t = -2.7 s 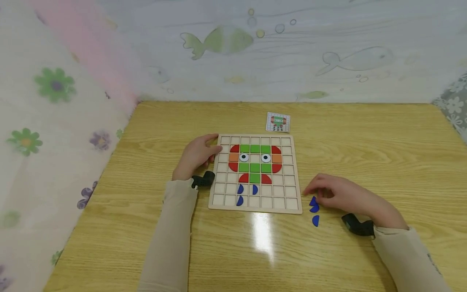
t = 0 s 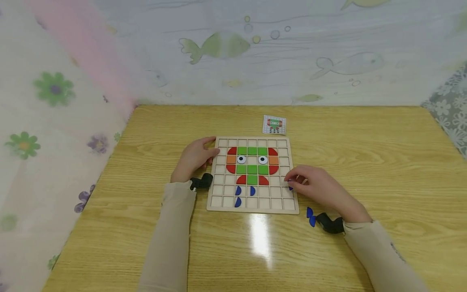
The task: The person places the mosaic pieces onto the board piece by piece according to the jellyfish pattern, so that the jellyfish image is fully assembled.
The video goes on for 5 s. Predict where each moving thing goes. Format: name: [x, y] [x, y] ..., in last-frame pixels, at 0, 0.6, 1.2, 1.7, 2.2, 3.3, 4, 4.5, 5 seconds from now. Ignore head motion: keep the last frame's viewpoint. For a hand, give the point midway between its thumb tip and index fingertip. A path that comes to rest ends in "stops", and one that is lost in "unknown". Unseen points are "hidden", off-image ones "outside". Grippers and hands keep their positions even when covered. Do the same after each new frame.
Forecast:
blue semicircle mosaic piece: [290, 187] [273, 187] [261, 195] [254, 201] stops
right hand: [285, 183] [267, 183] [256, 191] [250, 196] [249, 199] [248, 200] [258, 189] [270, 192] [284, 195]

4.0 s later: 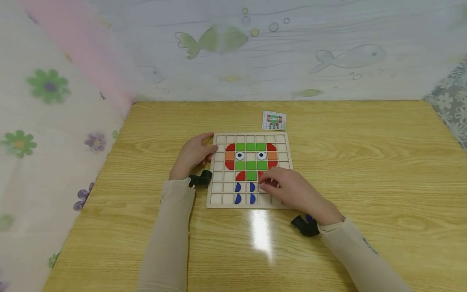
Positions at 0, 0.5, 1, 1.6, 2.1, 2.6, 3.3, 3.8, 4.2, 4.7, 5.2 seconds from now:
blue semicircle mosaic piece: [309, 209] [309, 209] [309, 209] [309, 209] [308, 209] [309, 200] [308, 180] stops
blue semicircle mosaic piece: [309, 218] [309, 218] [309, 218] [309, 218] [309, 218] [312, 206] [314, 191] [311, 191] [306, 188] [301, 180] [289, 178]
right hand: [257, 186] [270, 189] [284, 191] [296, 205] [302, 216] [302, 206] [306, 192] [304, 193] [299, 190] [291, 184] [283, 178]

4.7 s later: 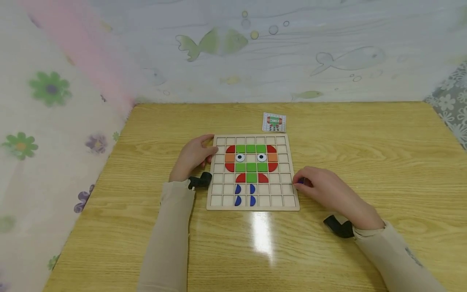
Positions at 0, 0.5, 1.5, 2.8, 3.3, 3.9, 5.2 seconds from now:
blue semicircle mosaic piece: [301, 182] [289, 180] [275, 174] [264, 188] stops
right hand: [291, 186] [283, 180] [273, 177] [259, 183] [259, 184] [263, 180] [297, 171]

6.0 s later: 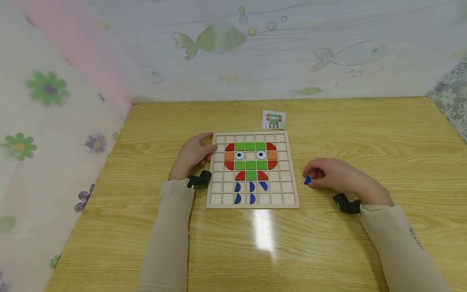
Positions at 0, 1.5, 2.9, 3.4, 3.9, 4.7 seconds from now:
blue semicircle mosaic piece: [308, 180] [304, 171] [295, 168] [278, 185] [269, 193] [267, 195]
right hand: [304, 180] [300, 170] [290, 168] [273, 183] [265, 191] [262, 191]

